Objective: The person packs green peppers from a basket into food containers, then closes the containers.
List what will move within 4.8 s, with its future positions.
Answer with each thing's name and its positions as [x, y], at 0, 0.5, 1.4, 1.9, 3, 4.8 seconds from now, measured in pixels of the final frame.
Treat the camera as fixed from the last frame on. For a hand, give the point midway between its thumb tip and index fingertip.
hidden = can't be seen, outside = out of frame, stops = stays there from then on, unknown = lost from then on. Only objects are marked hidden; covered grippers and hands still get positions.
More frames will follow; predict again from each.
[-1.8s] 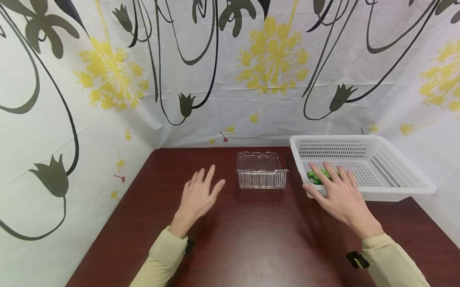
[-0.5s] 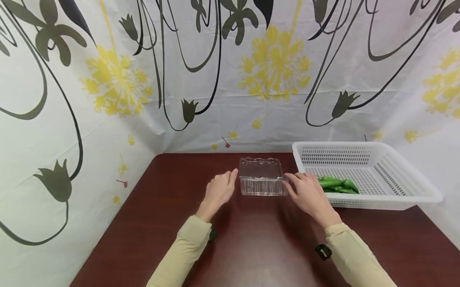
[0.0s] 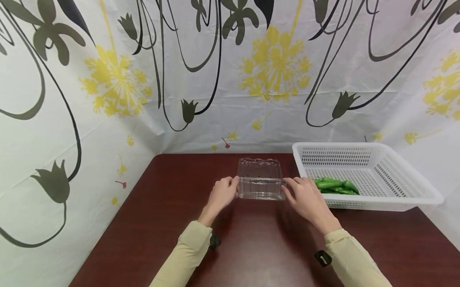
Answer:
left hand: [242, 183] [240, 190] [240, 199] stops
right hand: [287, 184] [287, 193] [293, 188] [314, 172] [350, 175] [347, 190]

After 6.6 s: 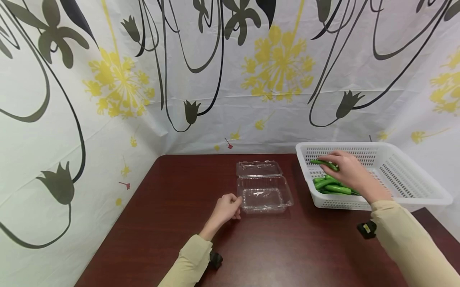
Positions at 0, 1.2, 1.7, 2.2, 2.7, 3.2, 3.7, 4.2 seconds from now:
green pepper: [326, 164] [269, 183] [258, 196] [257, 203] [259, 205] stops
right hand: [324, 165] [270, 185] [261, 197] [259, 202] [261, 199] [271, 182] [295, 169] [322, 166]

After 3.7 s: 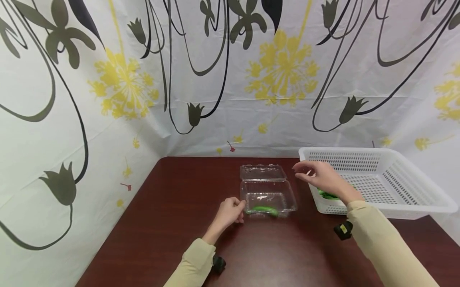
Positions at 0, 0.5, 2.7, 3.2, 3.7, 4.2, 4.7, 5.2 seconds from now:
green pepper: hidden hidden [356, 195] [355, 189] [352, 180] [350, 170] [325, 165] [300, 167]
right hand: [299, 174] [326, 171] [366, 198] [367, 197] unknown

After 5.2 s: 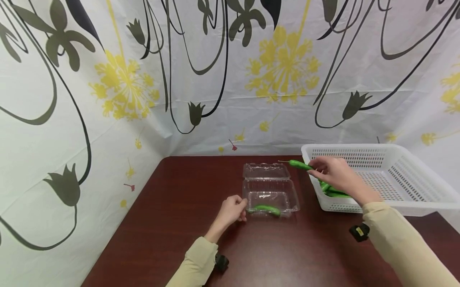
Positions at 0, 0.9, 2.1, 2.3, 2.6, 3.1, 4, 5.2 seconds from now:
green pepper: [301, 165] [266, 190] [268, 204] stops
right hand: [313, 172] [279, 191] [276, 197] [279, 187] [293, 176] [318, 171] [348, 186] [353, 188]

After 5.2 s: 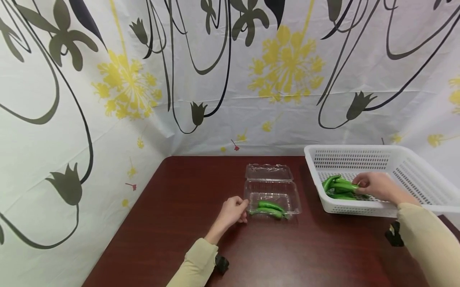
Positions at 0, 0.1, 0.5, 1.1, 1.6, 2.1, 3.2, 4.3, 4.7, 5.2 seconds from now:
green pepper: [346, 187] [348, 185] [351, 179] [331, 165] [301, 165] [279, 174] [267, 198] stops
right hand: [358, 190] [359, 189] [364, 183] [346, 171] [316, 172] [294, 179] [279, 199] [280, 194] [289, 180] [311, 172]

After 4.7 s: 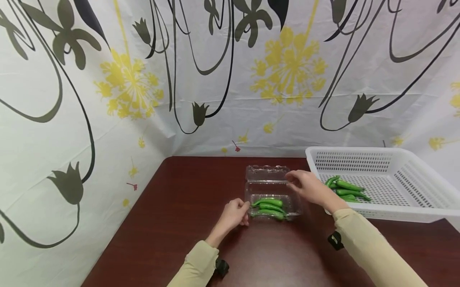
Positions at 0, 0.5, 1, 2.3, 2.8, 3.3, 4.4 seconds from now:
green pepper: [351, 193] [351, 193] [351, 193] [344, 191] [344, 190] [344, 191] [317, 173]
right hand: [291, 182] [313, 174] [336, 177] [356, 197] [358, 199] [360, 193] [331, 177]

